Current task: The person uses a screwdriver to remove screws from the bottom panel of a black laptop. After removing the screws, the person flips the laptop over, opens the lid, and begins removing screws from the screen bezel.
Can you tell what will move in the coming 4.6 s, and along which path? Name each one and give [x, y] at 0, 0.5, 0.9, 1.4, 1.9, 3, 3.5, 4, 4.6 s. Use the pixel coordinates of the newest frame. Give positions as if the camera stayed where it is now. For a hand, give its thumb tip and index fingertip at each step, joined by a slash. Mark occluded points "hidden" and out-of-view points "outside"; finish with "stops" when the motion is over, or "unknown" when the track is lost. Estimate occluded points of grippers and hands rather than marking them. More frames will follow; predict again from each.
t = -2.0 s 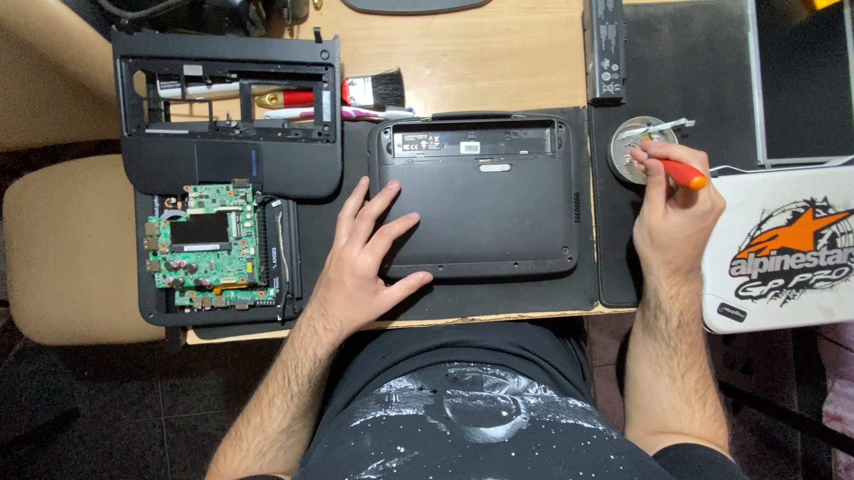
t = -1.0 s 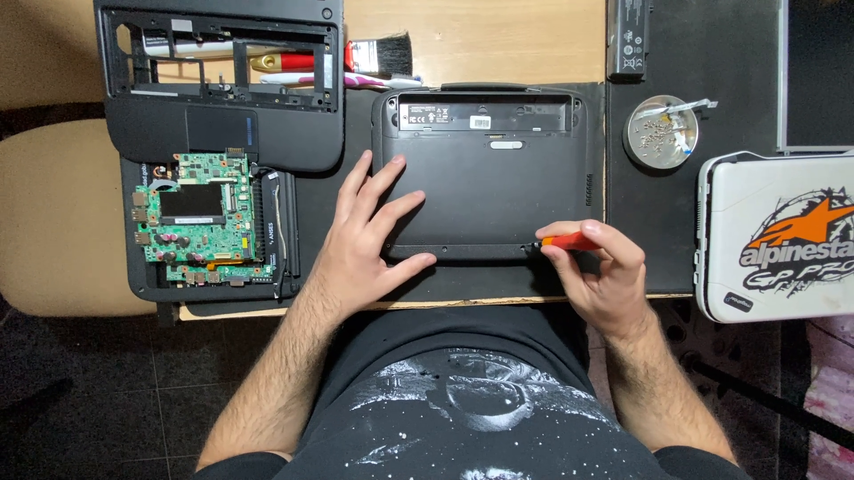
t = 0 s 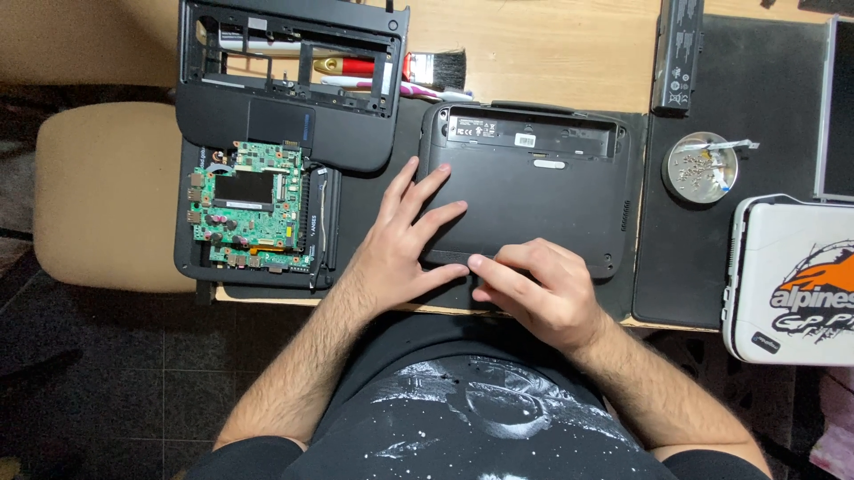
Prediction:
right hand: [476, 284]/[473, 262] [496, 273]/[478, 267] [493, 268]/[487, 262] [509, 257]/[486, 238] [489, 284]/[502, 259] [494, 269]/[499, 250] [513, 244]/[482, 251] [489, 259]/[485, 223] [504, 253]/[510, 232]

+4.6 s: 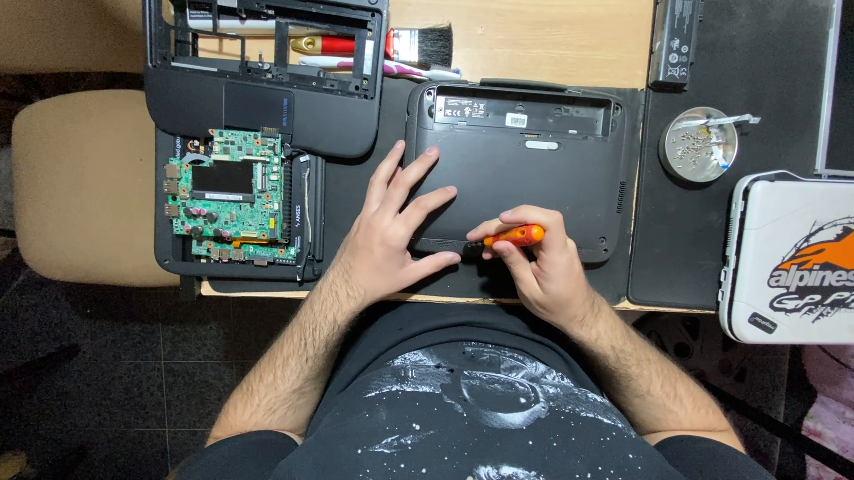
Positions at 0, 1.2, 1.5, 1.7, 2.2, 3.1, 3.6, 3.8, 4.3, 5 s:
orange-red screwdriver: [511, 237] [498, 250] [492, 242] [500, 250] [508, 239] [507, 242] [493, 241] [495, 248] [508, 231] [507, 245]
right hand: [496, 239]/[502, 217] [492, 262]/[493, 215] [505, 237]/[473, 233] [477, 263]/[482, 241] [499, 246]/[500, 220] [498, 247]/[497, 214] [507, 240]/[474, 234] [480, 265]/[494, 235] [509, 241]/[495, 206] [507, 253]/[498, 223]

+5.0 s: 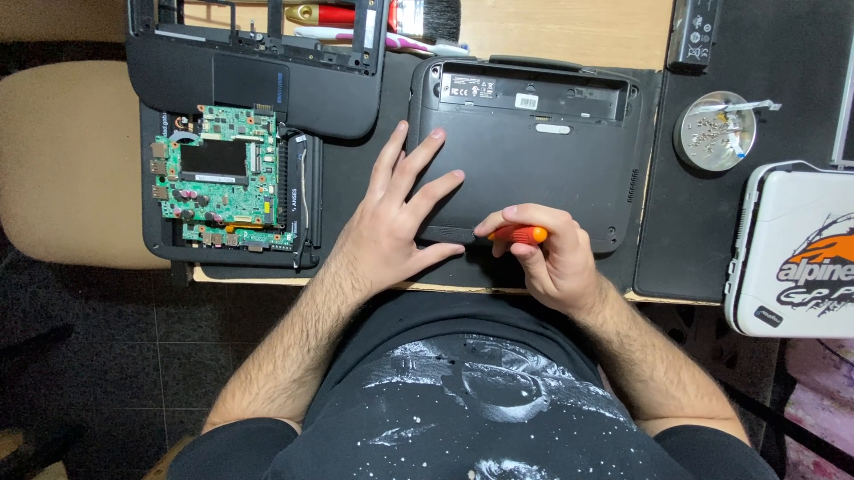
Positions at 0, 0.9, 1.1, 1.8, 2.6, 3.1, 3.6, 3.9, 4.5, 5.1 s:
orange-red screwdriver: [515, 235] [496, 243] [492, 238] [496, 242] [520, 244] [513, 238] [514, 266] [513, 273] [516, 249] [518, 215]
left hand: [462, 249]/[463, 175] [476, 255]/[481, 204] [489, 245]/[487, 230] [493, 239]/[473, 227] [476, 248]/[475, 178] stops
right hand: [515, 243]/[506, 211] [492, 258]/[494, 223] [502, 239]/[476, 219] [474, 285]/[474, 219] [489, 238]/[497, 235] [482, 238]/[491, 234] [489, 266]/[496, 256] [485, 269]/[493, 258] [484, 249]/[497, 238] [484, 221]/[496, 214]

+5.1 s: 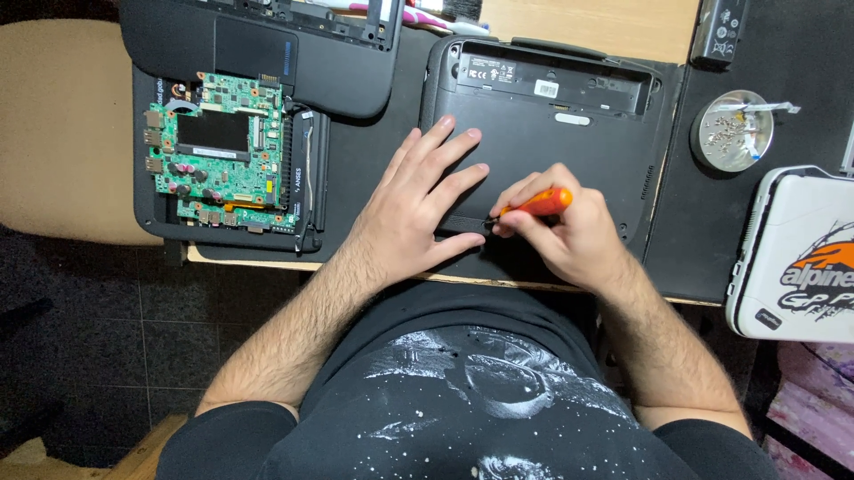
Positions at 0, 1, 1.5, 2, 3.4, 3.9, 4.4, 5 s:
orange-red screwdriver: [534, 207] [535, 206] [634, 197] [817, 152] [436, 225] [443, 221] [442, 230] [449, 218]
left hand: [488, 238]/[490, 168] [488, 238]/[490, 167] [483, 242]/[484, 172] [487, 237]/[470, 155] [444, 233]/[432, 177] [446, 237]/[431, 178] [448, 234]/[427, 178] [450, 234]/[407, 225]
right hand: [498, 211]/[511, 205] [502, 213]/[516, 206] [636, 189]/[635, 186] [807, 128]/[810, 133] [433, 229]/[429, 222] [445, 223]/[418, 215] [454, 220]/[434, 193] [447, 235]/[454, 193]

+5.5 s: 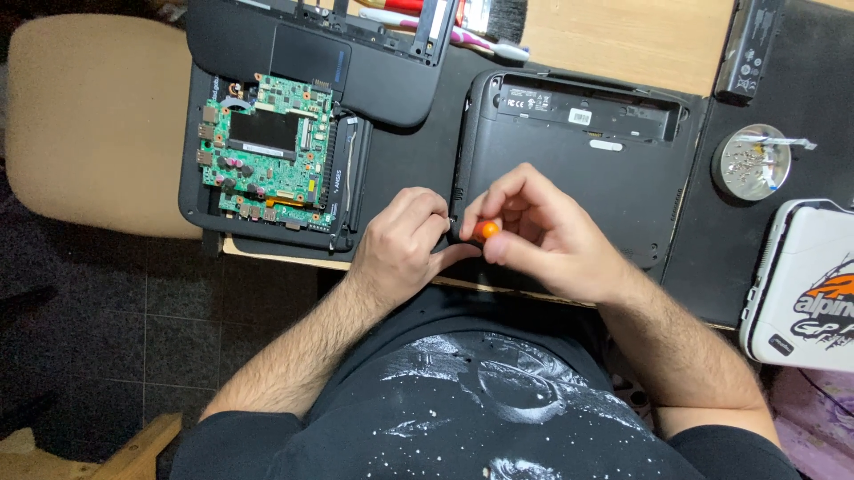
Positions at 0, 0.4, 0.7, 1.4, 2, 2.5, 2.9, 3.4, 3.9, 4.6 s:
orange-red screwdriver: [486, 229] [479, 226] [483, 216] [485, 216] [486, 224] [485, 209] [492, 207] [545, 197] [826, 203] [784, 239]
left hand: [482, 244]/[442, 233] [481, 242]/[442, 230] [478, 233]/[441, 219] [477, 237]/[458, 211] [479, 235]/[460, 209] [480, 236]/[460, 208] [480, 237]/[459, 209] [478, 235]/[460, 207] [487, 231]/[463, 204] [499, 235]/[474, 142]
right hand: [482, 243]/[478, 215] [487, 224]/[465, 211] [490, 214]/[460, 219] [490, 217]/[459, 216] [472, 241]/[469, 221] [501, 204]/[461, 185] [479, 226]/[469, 181] [573, 189]/[559, 169] [800, 181]/[811, 176] [760, 227]/[735, 223]

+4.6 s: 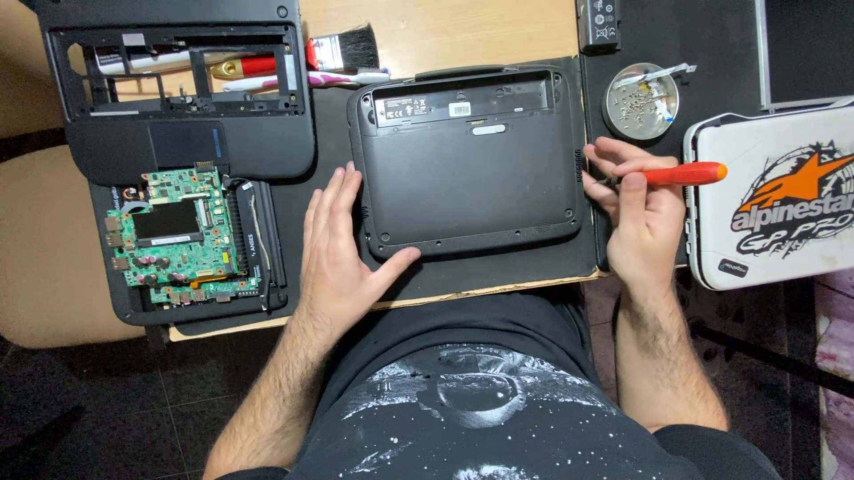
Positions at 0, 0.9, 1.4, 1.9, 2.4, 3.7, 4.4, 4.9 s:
orange-red screwdriver: [663, 176] [687, 173] [667, 170] [710, 154] [750, 164] [657, 169] [672, 156] [669, 153]
black laptop with sticker on lid: [468, 161] [484, 168] [485, 176] [525, 186] [560, 183] [478, 205] [480, 213] [487, 215]
left hand: [415, 250]/[356, 174] [410, 258]/[367, 223] [407, 262]/[377, 220] [428, 275]/[400, 194] [455, 284]/[451, 192] [375, 244]/[367, 210] [404, 319]/[394, 231] [403, 336]/[391, 227]
right hand: [636, 172]/[620, 173] [670, 166]/[651, 176] [652, 165]/[634, 175] [716, 160]/[682, 179] [737, 183]/[685, 196] [638, 179]/[609, 197] [660, 162]/[627, 178] [668, 162]/[631, 178]

